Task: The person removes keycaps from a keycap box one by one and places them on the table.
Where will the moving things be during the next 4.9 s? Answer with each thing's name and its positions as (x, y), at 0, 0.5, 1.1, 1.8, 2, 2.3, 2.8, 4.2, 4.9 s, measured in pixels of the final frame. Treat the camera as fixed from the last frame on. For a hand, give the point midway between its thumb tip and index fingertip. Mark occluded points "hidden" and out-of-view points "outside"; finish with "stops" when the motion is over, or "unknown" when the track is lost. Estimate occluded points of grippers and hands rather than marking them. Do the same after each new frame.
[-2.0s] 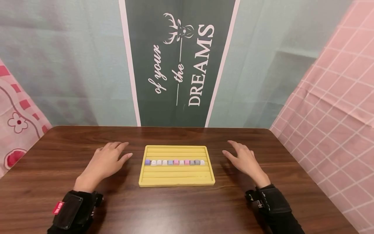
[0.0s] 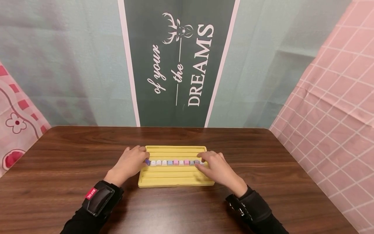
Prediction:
purple keycap: (148, 162) (148, 161) (146, 171) (144, 185) (143, 189) stops
left hand: (149, 165) (148, 164) (147, 176) (144, 192) stops
right hand: (199, 163) (200, 163) (198, 164) (193, 171) stops

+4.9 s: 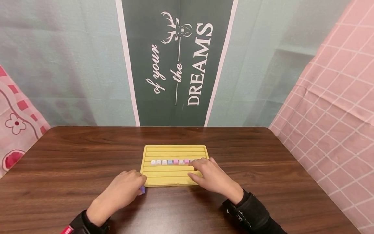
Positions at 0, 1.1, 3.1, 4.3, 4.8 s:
left hand: (142, 193) (147, 178) (154, 165) (152, 166) (152, 171)
right hand: (191, 173) (194, 169) (200, 166) stops

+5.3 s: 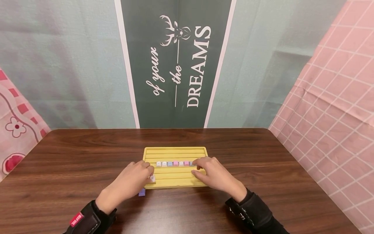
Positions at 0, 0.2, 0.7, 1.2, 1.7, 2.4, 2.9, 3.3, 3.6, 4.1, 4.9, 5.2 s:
white keycap: (153, 179) (152, 182) (151, 188) (150, 192) stops
left hand: (153, 183) (152, 187) (150, 192) (150, 195) (149, 195) (149, 193) (149, 193) (148, 190) (149, 184) (150, 179) (157, 171) (159, 169)

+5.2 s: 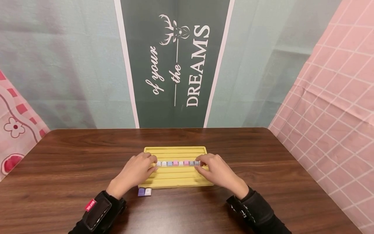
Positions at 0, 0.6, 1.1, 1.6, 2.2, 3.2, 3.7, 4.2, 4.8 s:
white keycap: (159, 164) (159, 164) (159, 164) (159, 163) (159, 163) (160, 173) (159, 185) (157, 190) (156, 191)
left hand: (158, 168) (161, 165) (161, 164) (160, 165) (159, 164) (161, 175) (159, 185) (159, 192) (158, 193)
right hand: (199, 166) (199, 166) (199, 167) (199, 168) (198, 168) (195, 172) (193, 176) (190, 178) (189, 180)

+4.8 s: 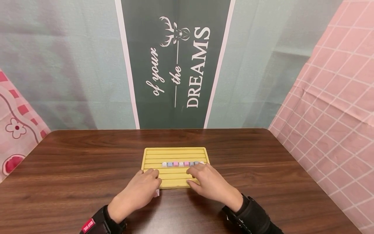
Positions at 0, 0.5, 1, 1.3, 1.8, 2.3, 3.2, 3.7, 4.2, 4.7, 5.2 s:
left hand: (159, 195) (158, 195) (158, 194) (158, 194) (158, 194) (158, 193) (157, 187) (155, 183) (150, 178) (147, 176) (144, 173)
right hand: (190, 181) (190, 181) (190, 181) (189, 183) (189, 184) (189, 184) (187, 181) (187, 181) (189, 178) (188, 175) (183, 170)

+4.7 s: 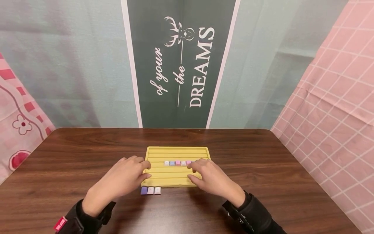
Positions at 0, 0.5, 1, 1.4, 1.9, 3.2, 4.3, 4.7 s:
right hand: (191, 175) (186, 170) (179, 164) (175, 161) (174, 162) (170, 164) stops

